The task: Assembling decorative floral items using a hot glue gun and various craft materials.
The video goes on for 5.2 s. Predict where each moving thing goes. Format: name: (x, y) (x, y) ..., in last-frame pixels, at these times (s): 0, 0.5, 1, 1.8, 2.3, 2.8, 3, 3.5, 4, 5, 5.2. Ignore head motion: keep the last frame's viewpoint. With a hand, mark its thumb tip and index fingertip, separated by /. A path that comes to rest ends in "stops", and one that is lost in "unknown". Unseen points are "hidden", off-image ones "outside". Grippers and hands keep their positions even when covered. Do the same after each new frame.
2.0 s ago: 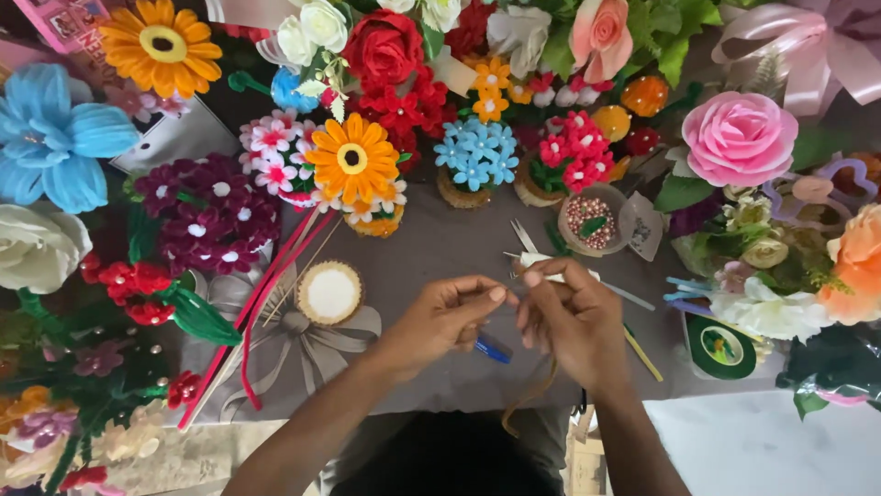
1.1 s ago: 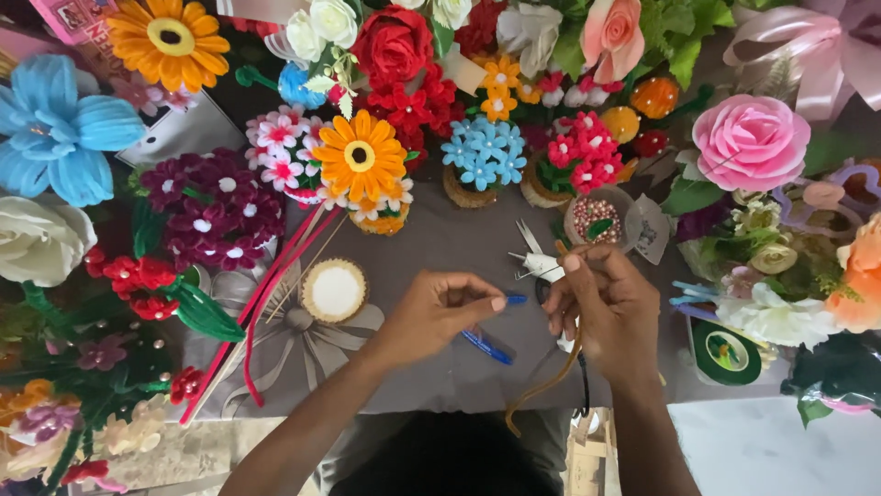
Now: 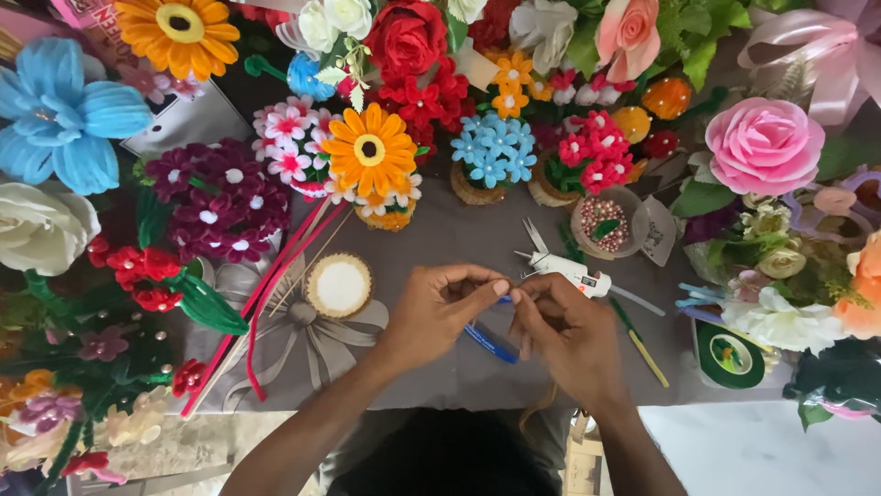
brown pipe cleaner: (551, 391) (509, 281) (496, 278) (457, 326) (441, 329) (434, 299) (443, 311) (433, 275) (449, 278) (455, 301) (464, 285)
left hand: (506, 285)/(511, 293) (496, 273)/(498, 274) (486, 266)/(489, 271) (445, 348)/(441, 350) (433, 341)/(429, 347) (416, 279)/(421, 288) (427, 323)/(429, 325) (404, 256)/(404, 259) (420, 281)/(421, 294) (423, 307)/(426, 314) (422, 315)/(428, 323)
right hand: (515, 296)/(515, 306) (509, 286)/(504, 291) (498, 280)/(493, 288) (462, 317)/(463, 325) (458, 322)/(464, 331) (459, 326)/(449, 319) (468, 305)/(457, 310) (465, 304)/(465, 316) (483, 282)/(477, 284) (475, 290)/(468, 302) (495, 267)/(490, 272)

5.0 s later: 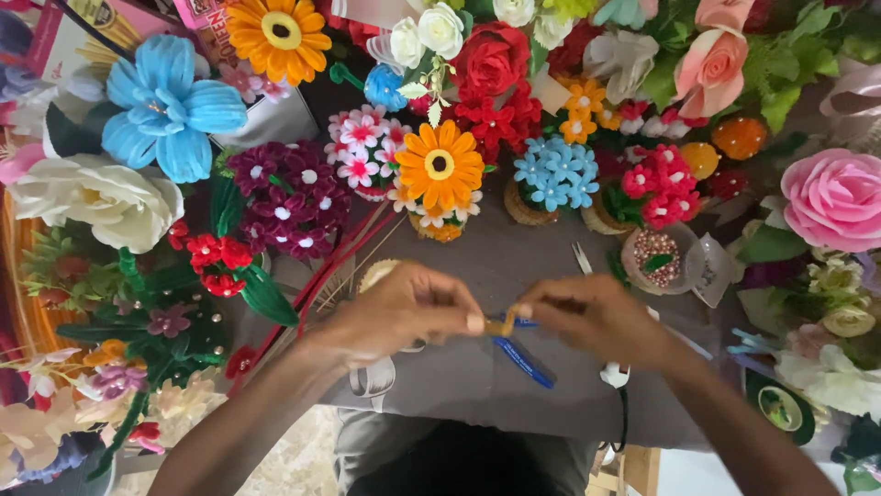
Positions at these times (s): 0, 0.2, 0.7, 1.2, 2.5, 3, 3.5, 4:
brown pipe cleaner: (508, 321) (520, 307) (514, 323) (501, 306) (507, 304) (513, 289) (519, 301) (521, 296)
left hand: (479, 324)/(480, 331) (475, 331)/(479, 340) (484, 329)/(481, 339) (466, 294)/(461, 306) (466, 296)/(466, 307) (464, 305)/(465, 307) (494, 309)/(496, 314) (503, 307)/(504, 301)
right hand: (528, 312)/(520, 323) (556, 294)/(548, 298) (533, 312)/(518, 317) (530, 342)/(524, 356) (550, 337)/(537, 335) (548, 328)/(531, 311) (542, 296)/(533, 309) (545, 293)/(539, 311)

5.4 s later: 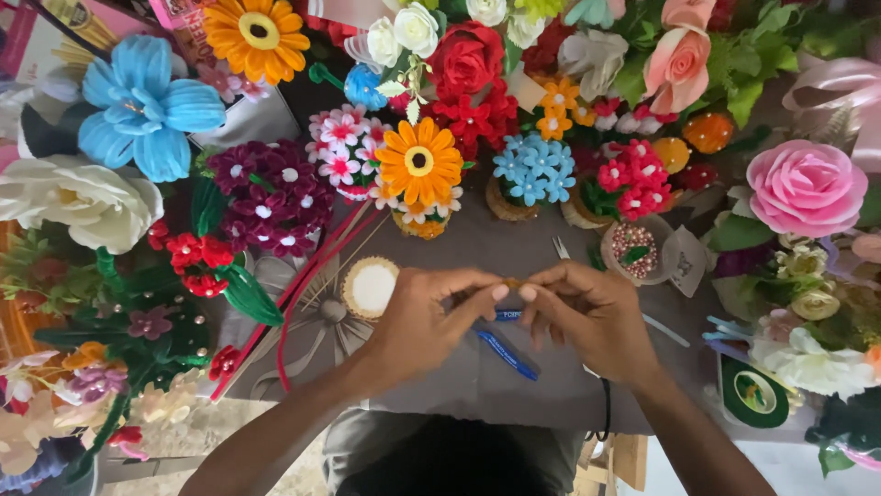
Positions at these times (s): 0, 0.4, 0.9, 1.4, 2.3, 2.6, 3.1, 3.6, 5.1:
brown pipe cleaner: (512, 284) (510, 318) (500, 311) (505, 293) (499, 278) (516, 291) (504, 285) (512, 280) (523, 292)
left hand: (505, 294)/(512, 296) (496, 331)/(498, 341) (479, 306)/(488, 319) (469, 318)/(481, 332) (467, 264)/(484, 273) (480, 329)/(492, 341) (475, 290)/(497, 292) (463, 278)/(483, 282) (476, 312)/(487, 319)
right hand: (528, 293)/(523, 294) (519, 306)/(516, 309) (537, 341)/(521, 339) (534, 271)/(528, 284) (537, 316)/(539, 329) (544, 258)/(540, 272) (522, 295)/(522, 309) (561, 314)/(548, 313) (572, 297)/(557, 290)

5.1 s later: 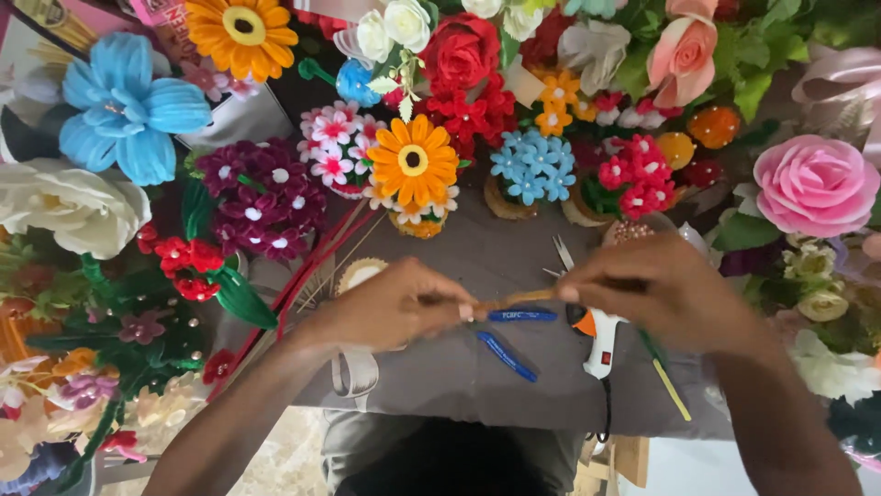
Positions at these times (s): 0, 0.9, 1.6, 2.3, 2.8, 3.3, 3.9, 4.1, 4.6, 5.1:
left hand: (472, 316)/(484, 324) (485, 304)/(509, 300) (486, 275)/(491, 285) (497, 341)/(497, 363) (480, 283)/(497, 295) (479, 299)/(492, 311) (487, 336)/(500, 350) (472, 290)/(489, 293) (483, 347)/(505, 355) (463, 283)/(487, 274)
right hand: (570, 302)/(555, 294) (560, 298)/(540, 295) (569, 310)/(552, 305) (543, 278)/(539, 283) (542, 331)/(535, 336) (568, 321)/(540, 311) (550, 260)/(542, 266) (564, 292)/(542, 285) (552, 274)/(536, 278) (554, 313)/(536, 313)

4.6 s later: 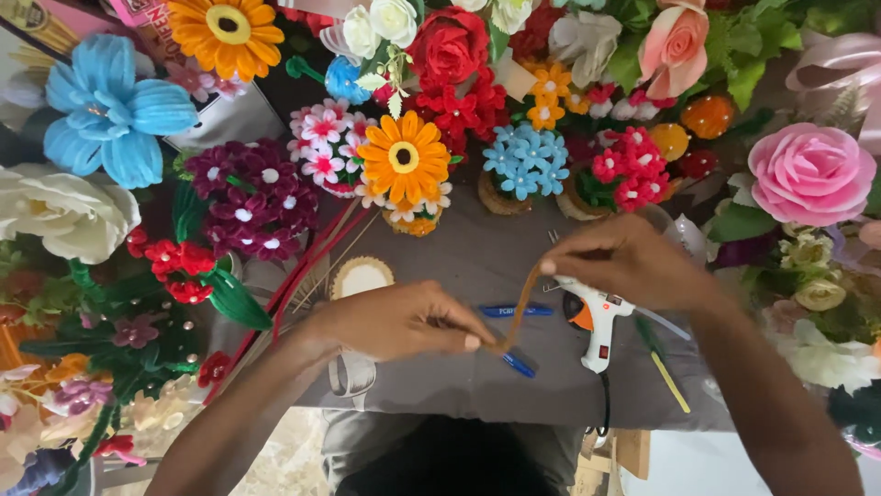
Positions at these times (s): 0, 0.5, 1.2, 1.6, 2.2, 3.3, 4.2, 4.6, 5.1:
brown pipe cleaner: (523, 300) (512, 281) (516, 283) (512, 290) (522, 264) (536, 312) (534, 311) (521, 289) (536, 295)
left hand: (479, 345)/(501, 353) (458, 280)/(483, 271) (456, 283)/(483, 279) (463, 300)/(484, 303) (479, 304)/(504, 293) (510, 328)/(514, 347) (507, 334)/(520, 352) (479, 280)/(499, 281) (497, 325)/(519, 325)
right hand: (548, 270)/(532, 274) (551, 309)/(532, 309) (551, 315)/(537, 321) (555, 296)/(534, 290) (559, 298)/(537, 298) (555, 294)/(550, 309) (549, 293)/(538, 300) (571, 325)/(548, 313) (571, 277)/(564, 283)

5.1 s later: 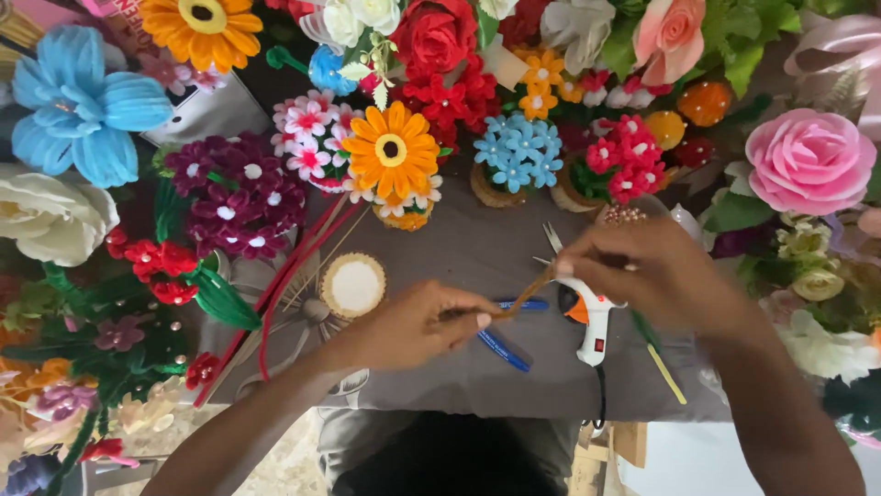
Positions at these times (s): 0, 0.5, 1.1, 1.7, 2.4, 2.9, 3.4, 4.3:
brown pipe cleaner: (529, 291) (534, 308) (523, 296) (514, 288) (518, 264) (521, 281) (528, 288) (520, 282)
left hand: (489, 321)/(512, 321) (492, 333)/(522, 330) (467, 303)/(501, 303) (462, 290)/(484, 288) (481, 280)/(505, 273) (496, 281)/(510, 291) (501, 315)/(499, 338) (485, 289)/(506, 304)
right hand: (564, 272)/(557, 278) (554, 291)/(540, 305) (561, 306)/(549, 318) (559, 322)/(547, 333) (564, 295)/(546, 287) (556, 310)/(539, 310) (552, 267)/(534, 262) (552, 284)/(541, 283)

